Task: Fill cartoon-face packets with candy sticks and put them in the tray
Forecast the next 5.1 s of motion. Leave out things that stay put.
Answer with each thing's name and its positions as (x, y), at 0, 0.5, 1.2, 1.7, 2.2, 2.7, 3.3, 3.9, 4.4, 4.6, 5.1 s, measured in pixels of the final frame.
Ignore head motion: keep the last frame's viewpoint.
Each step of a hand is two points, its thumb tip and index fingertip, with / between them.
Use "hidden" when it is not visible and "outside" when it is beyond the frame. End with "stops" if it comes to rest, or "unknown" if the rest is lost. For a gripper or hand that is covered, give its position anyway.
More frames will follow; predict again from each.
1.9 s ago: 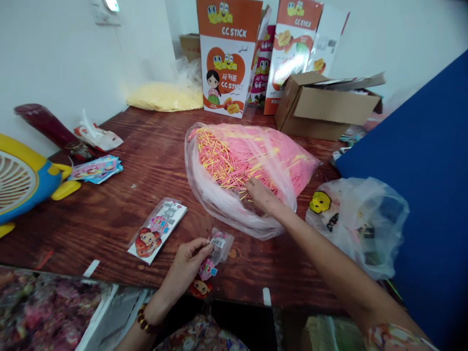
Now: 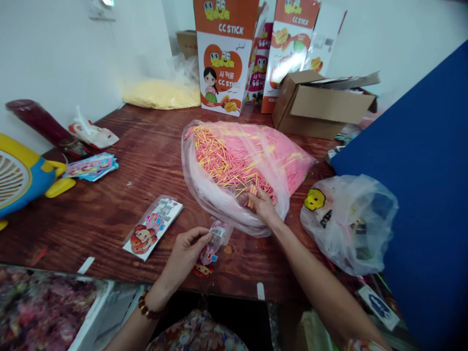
clear cartoon-face packet: (211, 250) (219, 233) (217, 228) (218, 222) (212, 201) (205, 215) (205, 216) (207, 214) (211, 216) (207, 226) (199, 234)
bunch of pink and yellow candy sticks: (253, 196) (244, 190) (229, 198) (217, 217) (211, 215) (204, 214) (206, 211) (209, 210) (212, 211) (208, 224) (201, 230)
single pink candy stick: hidden hidden hidden (209, 254) (209, 254) (209, 254) (209, 254) (218, 238) hidden hidden hidden
left hand: (214, 234)/(215, 241) (218, 220)/(221, 228) (216, 215)/(219, 219) (216, 207)/(220, 208) (200, 207)/(210, 204) (199, 202)/(205, 201) (211, 220)/(211, 218) (212, 219)/(211, 217) (211, 213)/(205, 196) (208, 210)/(202, 196) (178, 212)/(175, 200)
right hand: (246, 192)/(247, 190) (243, 183)/(241, 177) (224, 199)/(218, 193) (220, 196)/(210, 189) (215, 204)/(216, 209) (217, 199)/(217, 205) (216, 202)/(218, 207) (226, 240)/(225, 239) (250, 205)/(248, 208) (256, 177)/(254, 182) (252, 171)/(250, 171)

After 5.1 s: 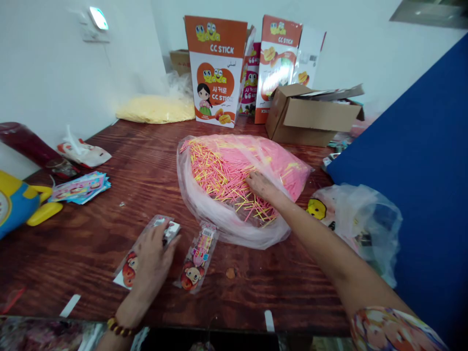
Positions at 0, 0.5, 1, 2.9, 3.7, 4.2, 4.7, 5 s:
clear cartoon-face packet: (152, 234) (155, 241) (151, 249) (194, 278) (212, 277) (218, 275) (217, 270) (217, 267)
bunch of pink candy sticks: hidden hidden hidden hidden (232, 229) (259, 221) (245, 223) (233, 227)
left hand: (175, 235)/(172, 221) (155, 233)/(144, 227) (151, 231)/(145, 228) (204, 251)/(198, 253) (226, 247)/(220, 254) (224, 249)/(217, 264) unknown

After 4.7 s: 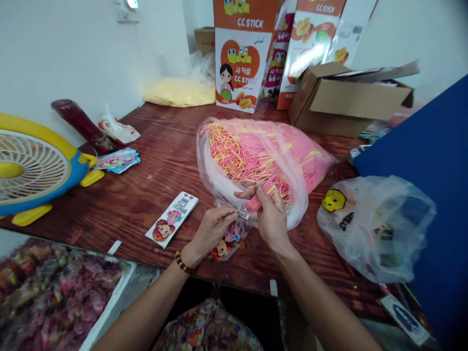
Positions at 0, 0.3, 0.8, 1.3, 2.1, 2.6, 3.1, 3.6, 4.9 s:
clear cartoon-face packet: (232, 234) (232, 231) (234, 216) (233, 208) (227, 213) (225, 217) (223, 229) (201, 214) (210, 229)
bunch of pink candy sticks: (261, 196) (250, 198) (236, 212) (232, 207) (228, 208) (227, 211) (226, 220) (203, 207) (213, 224)
single pink candy stick: hidden hidden hidden hidden hidden hidden (233, 204) (268, 180) hidden
right hand: (258, 188)/(249, 190) (250, 193)/(245, 187) (248, 201)/(240, 190) (245, 195)/(246, 200) (236, 197)/(241, 200) (240, 191)/(239, 197) (233, 202)/(235, 206) (264, 164)/(267, 168) (268, 163)/(262, 166)

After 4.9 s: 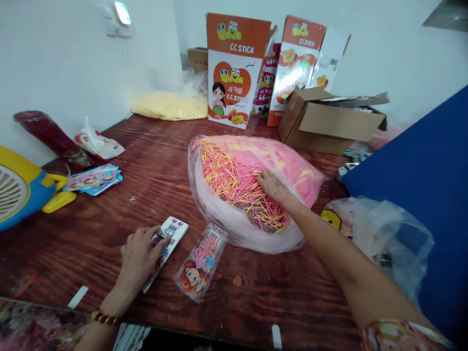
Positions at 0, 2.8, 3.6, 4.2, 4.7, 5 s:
clear cartoon-face packet: (162, 244) (154, 250) (209, 267) (210, 275) (217, 275) (222, 269)
bunch of pink and yellow candy sticks: hidden hidden (261, 218) (244, 222) (257, 222) (246, 228)
left hand: (164, 236)/(161, 229) (160, 228)/(162, 224) (225, 241)/(219, 244) (228, 248)/(222, 259) (231, 248)/(228, 258) (230, 245)/(231, 251)

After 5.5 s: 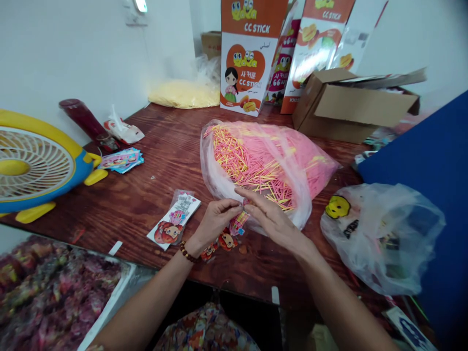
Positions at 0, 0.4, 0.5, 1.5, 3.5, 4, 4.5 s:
clear cartoon-face packet: (235, 226) (229, 221) (221, 222) (210, 234) stops
bunch of pink and yellow candy sticks: (238, 221) (230, 217) (223, 217) (213, 229) stops
left hand: (242, 207)/(244, 210) (230, 203)/(235, 205) (227, 202)/(231, 206) (179, 203)/(176, 196) (179, 198)/(176, 197) (182, 200)/(178, 199) (186, 202)/(181, 202)
right hand: (246, 206)/(237, 192) (243, 207)/(245, 212) (241, 205)/(243, 211) (267, 174)/(263, 174) unknown

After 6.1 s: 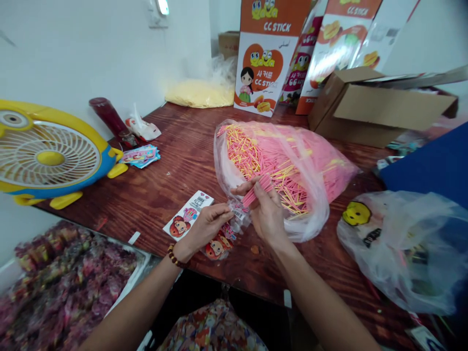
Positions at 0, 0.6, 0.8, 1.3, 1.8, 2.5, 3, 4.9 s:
clear cartoon-face packet: (224, 234) (231, 226) (232, 223) (229, 216) (222, 211) (219, 208) (222, 215) (220, 235)
bunch of pink candy sticks: (256, 191) (247, 201) (244, 201) (231, 207) (225, 206) (220, 204) (224, 209) (224, 228)
left hand: (235, 214)/(233, 225) (238, 209)/(239, 211) (238, 208)/(239, 209) (223, 199)/(228, 205) (216, 197)/(220, 204) (210, 192)/(218, 195) (216, 197)/(221, 201) (193, 202)/(189, 196)
right hand: (256, 182)/(252, 181) (250, 190)/(236, 190) (247, 190)/(233, 188) (245, 176)/(227, 175) (223, 183)/(216, 182) (234, 184)/(236, 183) (226, 195)/(234, 205) (282, 169)/(278, 171)

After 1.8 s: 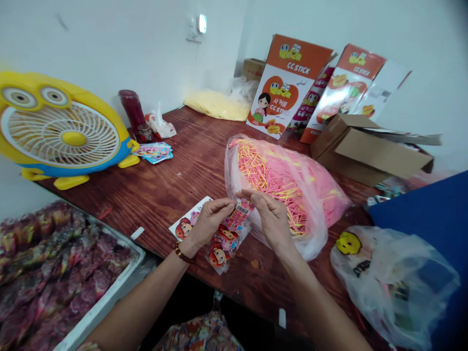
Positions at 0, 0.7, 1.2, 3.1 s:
clear cartoon-face packet: (234, 220) (230, 216) (231, 223) (220, 243)
bunch of pink candy sticks: (237, 215) (230, 213) (232, 218) (225, 237)
left hand: (237, 206)/(238, 213) (231, 200)/(235, 204) (235, 206)/(237, 210) (200, 206)/(196, 199)
right hand: (252, 195)/(242, 193) (258, 198)/(256, 197) (245, 206)/(249, 216) (287, 190)/(283, 190)

